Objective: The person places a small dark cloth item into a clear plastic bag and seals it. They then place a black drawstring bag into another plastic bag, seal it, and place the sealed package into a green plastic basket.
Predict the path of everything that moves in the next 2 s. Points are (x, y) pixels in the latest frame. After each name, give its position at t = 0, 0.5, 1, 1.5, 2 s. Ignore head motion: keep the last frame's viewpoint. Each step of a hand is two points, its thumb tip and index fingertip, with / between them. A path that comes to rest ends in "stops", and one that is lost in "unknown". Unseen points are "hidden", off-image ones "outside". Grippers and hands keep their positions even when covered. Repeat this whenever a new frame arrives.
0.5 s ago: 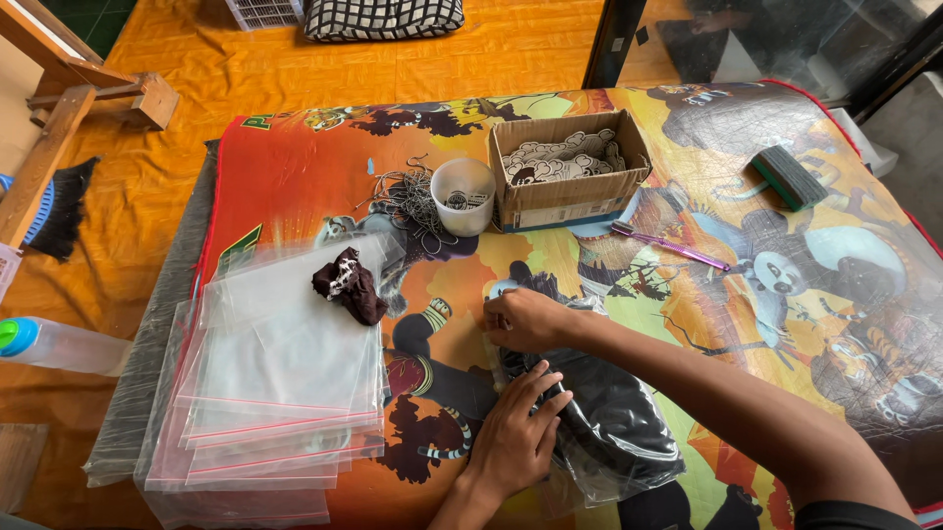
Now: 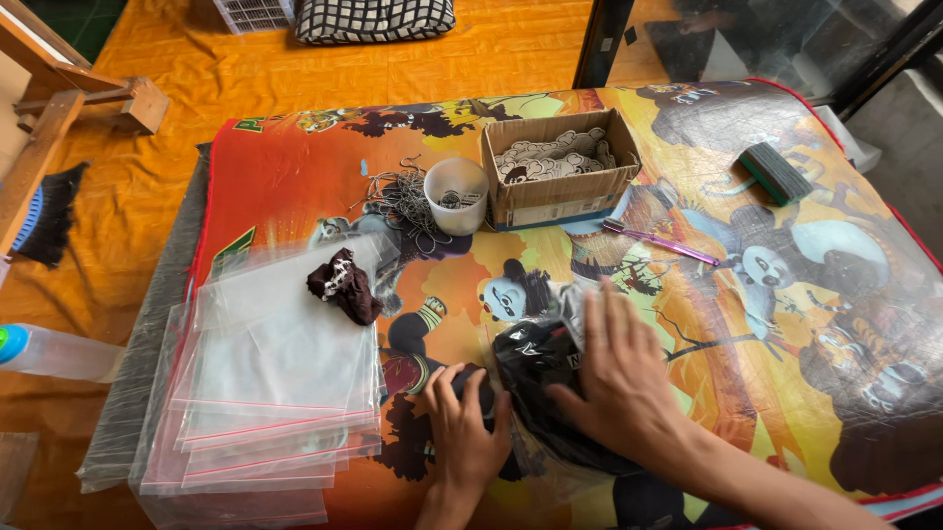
black bag in clear plastic packaging: (572, 386) (628, 397) outside outside hidden
left hand: (504, 393)/(483, 372) (494, 388)/(469, 371) outside outside outside
right hand: (548, 389)/(590, 293) (761, 386)/(747, 360) (390, 529)/(372, 506) (493, 518)/(464, 504) (769, 459)/(756, 451)

